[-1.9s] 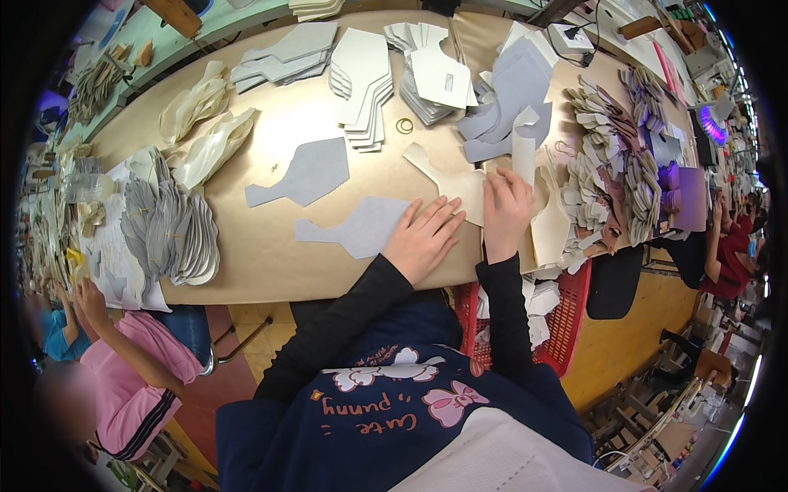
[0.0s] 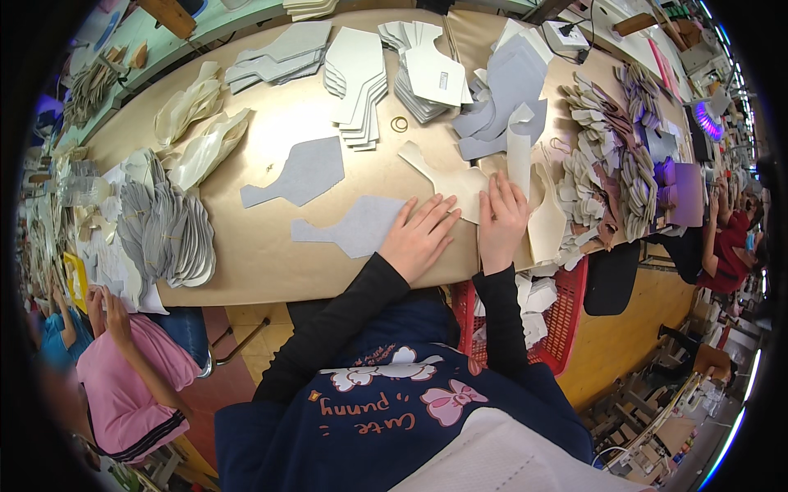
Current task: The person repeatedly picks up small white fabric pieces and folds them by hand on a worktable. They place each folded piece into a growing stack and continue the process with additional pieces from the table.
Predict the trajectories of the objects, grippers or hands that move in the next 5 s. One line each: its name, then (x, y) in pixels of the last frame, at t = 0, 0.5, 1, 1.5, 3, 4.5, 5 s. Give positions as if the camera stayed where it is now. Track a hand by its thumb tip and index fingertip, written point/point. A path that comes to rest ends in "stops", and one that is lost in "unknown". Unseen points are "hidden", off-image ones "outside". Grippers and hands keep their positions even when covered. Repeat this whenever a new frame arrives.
white fabric piece: (453, 183) (459, 183) (481, 204) (481, 205) (394, 270) (351, 242) (355, 244)
right hand: (483, 195)/(491, 178) (480, 201)/(491, 184) (483, 203)/(489, 185) (484, 202)/(489, 187) (419, 253)/(414, 224) (315, 233)/(329, 247) (308, 234)/(324, 247)

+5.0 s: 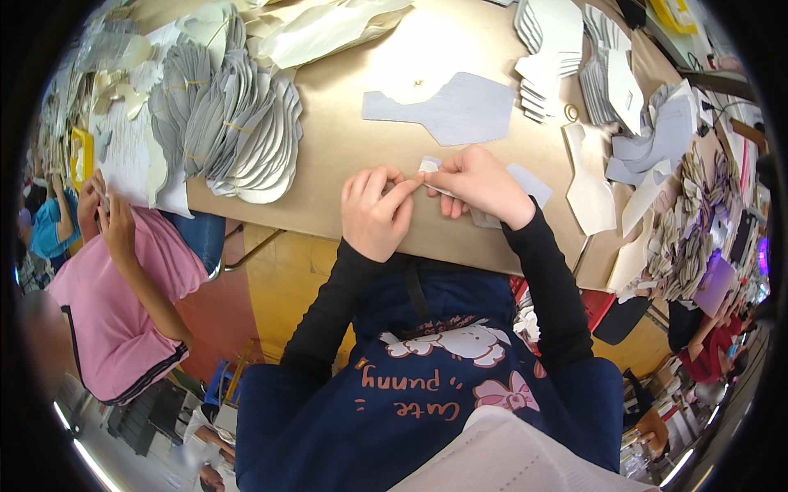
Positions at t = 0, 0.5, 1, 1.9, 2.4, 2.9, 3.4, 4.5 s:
white fabric piece: (478, 209) (488, 206) (494, 206) (498, 201) (491, 201) (494, 200) (505, 194) (485, 184)
grey fabric piece: (523, 184) (523, 184) (523, 184) (523, 184) (523, 184) (523, 184) (523, 184) (492, 189)
left hand: (402, 193)/(421, 174) (397, 192)/(414, 174) (428, 190)/(439, 164) (509, 190)/(513, 152) (508, 190)/(507, 144) (507, 189)/(511, 145) (506, 189)/(518, 149) (474, 241)/(489, 224)
right hand: (428, 177)/(436, 196) (513, 222)/(505, 191) (519, 212)/(518, 184) (513, 225)/(514, 218) (505, 223)/(505, 214) (510, 225)/(509, 216) (513, 232)/(513, 224) (494, 197)/(500, 159)

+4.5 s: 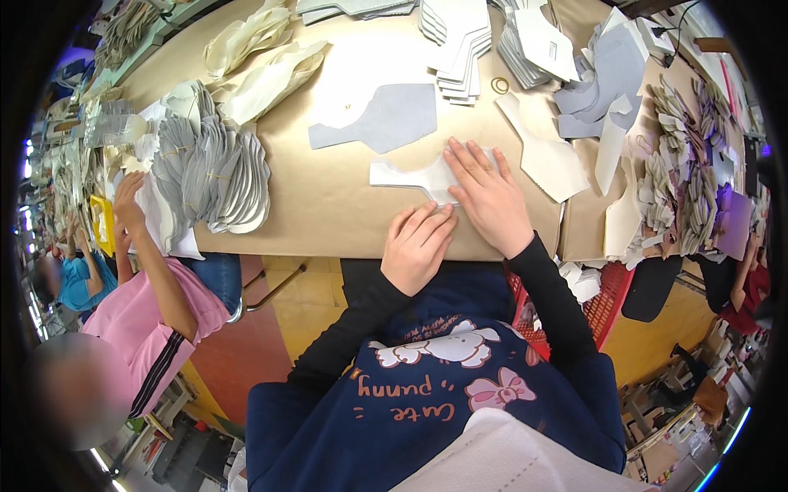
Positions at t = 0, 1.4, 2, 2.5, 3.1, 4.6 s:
white fabric piece: (441, 180) (464, 174) (443, 182) (440, 186) (464, 186) (478, 164)
grey fabric piece: (443, 182) (463, 177) (442, 185) (439, 189) (464, 189) (479, 169)
left hand: (446, 237)/(454, 217) (390, 197)/(389, 165) (386, 189)/(378, 165) (373, 194)/(383, 184) (389, 214)/(399, 200) (474, 279)/(490, 266)
right hand: (454, 190)/(447, 152) (417, 226)/(407, 174) (445, 195)/(436, 156) (433, 209)/(418, 174) (445, 205)/(432, 195) (484, 197)/(473, 192)

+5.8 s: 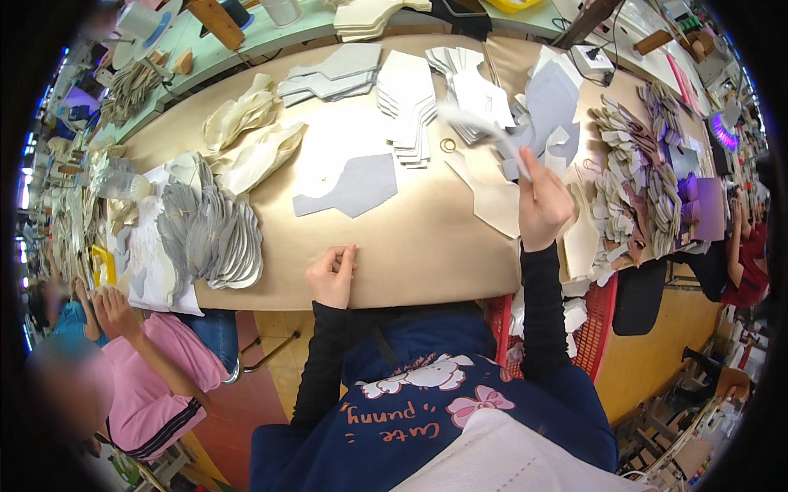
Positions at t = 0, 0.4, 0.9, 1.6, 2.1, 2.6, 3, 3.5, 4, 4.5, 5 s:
white fabric piece: (490, 130) (429, 132) (397, 187) (349, 68) (349, 68) (349, 68) hidden hidden hidden hidden hidden
white fabric piece: (495, 203) (495, 203) (495, 203) (495, 203) (483, 199) (494, 211) (497, 215) (471, 260) (419, 273) (383, 243) (362, 240)
grey fabric piece: (490, 133) (429, 135) (397, 190) (349, 70) (349, 70) (349, 70) hidden hidden hidden hidden hidden
grey fabric piece: (361, 186) (361, 186) (361, 186) (366, 186) (399, 222) (402, 223) (384, 214) stops
left hand: (351, 246)/(352, 253) (356, 245)/(358, 251) (361, 190)/(366, 170) (373, 212)/(365, 184) (395, 250)/(397, 232) (400, 252)/(404, 237) (483, 249)/(488, 235) (446, 255)/(450, 232) (408, 264)/(426, 253) (346, 266)/(345, 251) (345, 267)/(347, 250)
right hand: (529, 176)/(527, 148) (451, 165)/(428, 145) (431, 245)/(434, 232) (426, 239)/(419, 218) (482, 210)/(488, 188) (508, 216)/(517, 198) (506, 234)/(503, 227) (491, 247)/(490, 237) (415, 258)/(409, 239) (392, 240)/(386, 231) (350, 232)/(360, 235)

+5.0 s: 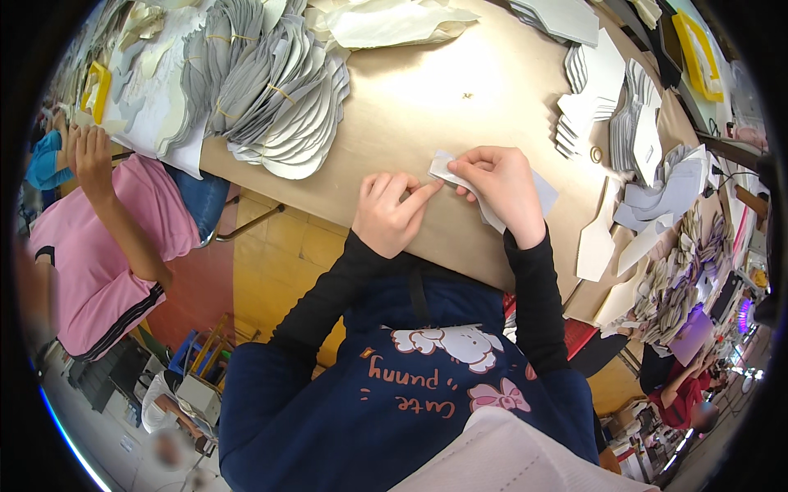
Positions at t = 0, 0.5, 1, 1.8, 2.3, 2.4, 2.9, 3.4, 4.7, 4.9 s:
white fabric piece: (478, 194) (478, 198) (478, 200) (481, 200) (501, 218) (502, 214) (506, 203) (504, 200) (510, 196) (518, 193)
grey fabric piece: (537, 193) (537, 193) (537, 193) (537, 193) (537, 193) (537, 193) (537, 193) (537, 193) (548, 206) (555, 209)
left hand: (420, 197)/(436, 182) (420, 198)/(437, 183) (420, 193)/(432, 176) (431, 178)/(440, 158) (424, 175)/(436, 156) (425, 175)/(436, 156) (434, 198)/(452, 179) (432, 199)/(451, 183) (488, 213)/(505, 172) (501, 210)/(518, 174)
right hand: (452, 166)/(457, 173) (454, 168)/(456, 177) (454, 167)/(456, 178) (454, 177)/(464, 172) (517, 222)/(512, 192) (525, 219)/(521, 188) (534, 200)/(533, 170) (532, 194)/(531, 164) (537, 215)/(558, 193) (495, 238)/(516, 207)

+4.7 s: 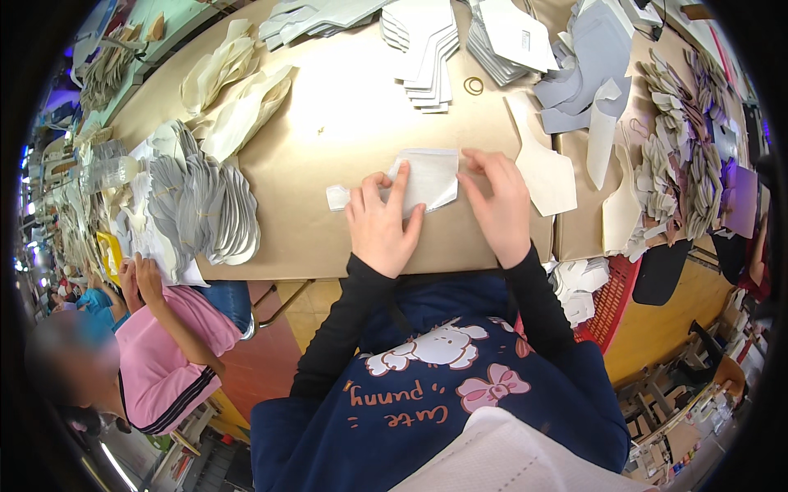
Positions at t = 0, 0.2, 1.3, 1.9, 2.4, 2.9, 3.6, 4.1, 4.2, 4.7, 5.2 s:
white fabric piece: (421, 181) (430, 174) (438, 166) (408, 184) (408, 185) (414, 198) outside hidden hidden hidden hidden
grey fabric piece: (421, 176) (433, 174) (424, 189) (391, 206) (397, 201) (409, 218) outside hidden hidden hidden hidden
stack of grey fabric pieces: (323, 16) (323, 16) (323, 16) (323, 16) (323, 16) (323, 16) (323, 16) (340, 15) (341, 14) (416, 125) (409, 195)
left hand: (418, 206)/(405, 164) (431, 197)/(422, 157) (448, 181)/(424, 139) (391, 191)/(360, 151) (392, 180)/(366, 141) (375, 190)/(348, 162) (342, 12)/outside (340, 26)/(317, 4) (344, 27)/(319, 0) (352, 124)/(346, 86) (412, 182)/(411, 135)
right hand: (461, 182)/(464, 148) (437, 225)/(438, 186) (453, 159)/(454, 121) (427, 194)/(420, 158) (422, 198)/(417, 159) (434, 194)/(444, 171) (423, 152)/(420, 134) (418, 155)/(416, 151) (418, 156)/(415, 152) (468, 155)/(481, 108) (466, 156)/(447, 106)

